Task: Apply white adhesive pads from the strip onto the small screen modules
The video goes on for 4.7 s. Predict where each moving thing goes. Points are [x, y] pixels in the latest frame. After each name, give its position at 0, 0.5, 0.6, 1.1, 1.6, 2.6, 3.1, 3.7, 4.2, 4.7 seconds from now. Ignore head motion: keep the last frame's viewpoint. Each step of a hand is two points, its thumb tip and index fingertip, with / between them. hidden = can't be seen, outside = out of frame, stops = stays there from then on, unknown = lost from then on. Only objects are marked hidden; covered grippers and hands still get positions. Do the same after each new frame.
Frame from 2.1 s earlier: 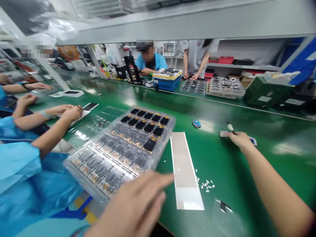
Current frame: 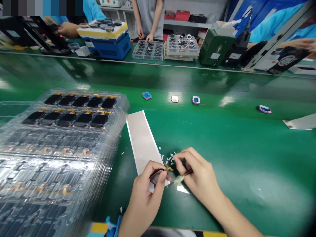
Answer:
black tweezers with tape wrap: [180, 178] [193, 159] [195, 162] [192, 164] [190, 163] [186, 169] [181, 210] [188, 166] [190, 164] [188, 163]
left hand: [164, 171]/[167, 176] [162, 169]/[163, 173] [162, 170]/[163, 174] [164, 175]/[163, 179] [161, 174]/[162, 175] [160, 169]/[160, 175] [157, 166]/[157, 174] [159, 172]/[161, 178] [161, 174]/[162, 177] [164, 175]/[164, 177]
right hand: [178, 159]/[173, 161] [178, 155]/[177, 159] [175, 158]/[174, 160] [169, 170]/[170, 176] [165, 172]/[168, 177] [163, 172]/[168, 178] [175, 182]/[162, 184] [166, 176]/[167, 180] [164, 179]/[169, 182] [167, 173]/[173, 180]

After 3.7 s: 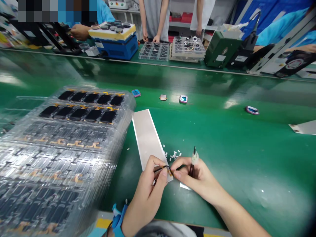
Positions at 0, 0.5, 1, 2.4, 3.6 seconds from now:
black tweezers with tape wrap: [193, 163] [194, 162] [192, 160] [197, 182] [211, 185]
small screen module: [163, 172] [165, 172] [166, 173] [146, 177] [163, 177]
left hand: [165, 167]/[166, 173] [166, 170]/[167, 173] [169, 170]/[169, 172] [149, 174]/[151, 175] [160, 171]/[165, 176]
right hand: [172, 171]/[172, 176] [169, 173]/[173, 177] [172, 168]/[177, 176] [185, 178]/[189, 180] [192, 176]/[198, 181]

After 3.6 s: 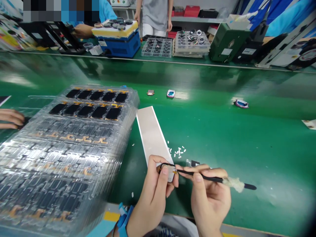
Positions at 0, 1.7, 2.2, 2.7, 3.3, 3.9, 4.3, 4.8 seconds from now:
black tweezers with tape wrap: [216, 180] hidden [219, 180] [221, 199] [191, 188] [192, 162] [204, 157] [205, 159]
small screen module: [167, 172] [21, 108] hidden hidden hidden hidden [68, 79] [68, 79]
small screen module: [58, 109] [58, 109] [57, 106] [169, 175] [172, 164] [168, 164] [172, 166] [173, 165]
left hand: [165, 165]/[170, 171] [41, 117]/[41, 112] [62, 98]/[57, 93] [170, 181]/[178, 182] [178, 162]/[181, 162] [173, 158]/[173, 163] [178, 161]/[176, 164] [177, 158]/[175, 164]

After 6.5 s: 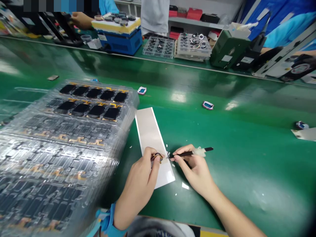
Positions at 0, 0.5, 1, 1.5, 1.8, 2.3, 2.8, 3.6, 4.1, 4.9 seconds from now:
black tweezers with tape wrap: [191, 153] [191, 153] [207, 153] [195, 158] [197, 153] [194, 156] [211, 163] [200, 177] [207, 166] [214, 175]
small screen module: [157, 158] [157, 158] [155, 157] [159, 162] [161, 163] [164, 164] [164, 162] [165, 163] [168, 167] [165, 166]
left hand: [158, 158]/[160, 160] [159, 157]/[161, 158] [157, 155]/[158, 158] [161, 160]/[162, 163] [164, 161]/[166, 164] [167, 163]/[169, 164] [166, 161]/[168, 163] [167, 163]/[170, 162] [168, 163]/[171, 166] [168, 162]/[171, 165]
right hand: [175, 155]/[175, 155] [176, 156]/[177, 157] [189, 155]/[192, 156] [181, 163]/[181, 163] [182, 159]/[185, 160] [181, 162]/[184, 163] [190, 171]/[190, 170] [185, 181]/[183, 183] [195, 167]/[198, 166] [199, 170]/[204, 172]

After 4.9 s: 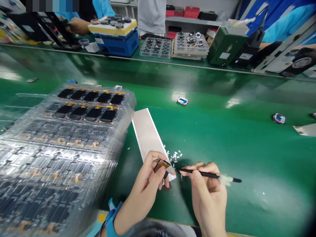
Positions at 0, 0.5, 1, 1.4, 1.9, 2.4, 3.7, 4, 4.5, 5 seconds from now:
black tweezers with tape wrap: [210, 175] [191, 153] [216, 179] [207, 164] [205, 166] [205, 166] [198, 162] [199, 162] [219, 171] [217, 188]
small screen module: [162, 167] [169, 182] [168, 172] [167, 173] [167, 172] [167, 172] [167, 173] [168, 173] [164, 169] [164, 168]
left hand: [165, 163]/[167, 166] [174, 185]/[175, 179] [172, 171]/[167, 171] [171, 173]/[169, 170] [172, 169]/[169, 171] [172, 169]/[168, 171] [171, 170]/[168, 176] [171, 170]/[166, 176] [172, 169]/[165, 163] [170, 168]/[164, 163]
right hand: [196, 170]/[200, 172] [178, 163]/[180, 162] [201, 170]/[208, 173] [191, 161]/[198, 162] [191, 164]/[197, 165] [190, 163]/[196, 164] [189, 160]/[192, 162] [190, 161]/[193, 162] [199, 166]/[207, 167] [190, 176]/[200, 178]

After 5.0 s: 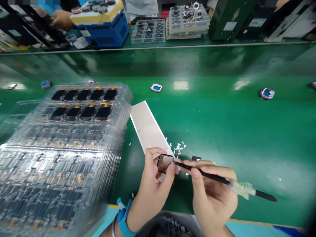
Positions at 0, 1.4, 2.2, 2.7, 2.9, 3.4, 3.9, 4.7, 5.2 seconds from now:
black tweezers with tape wrap: [225, 181] [213, 173] [216, 183] [215, 178] [213, 175] [218, 176] [215, 197] [221, 189] [213, 195]
right hand: [194, 169]/[205, 171] [194, 166]/[202, 168] [192, 174]/[204, 175] [192, 170]/[203, 171] [192, 167]/[201, 169] [197, 170]/[205, 169] [186, 178]/[194, 179] [197, 178]/[205, 179] [188, 177]/[194, 179]

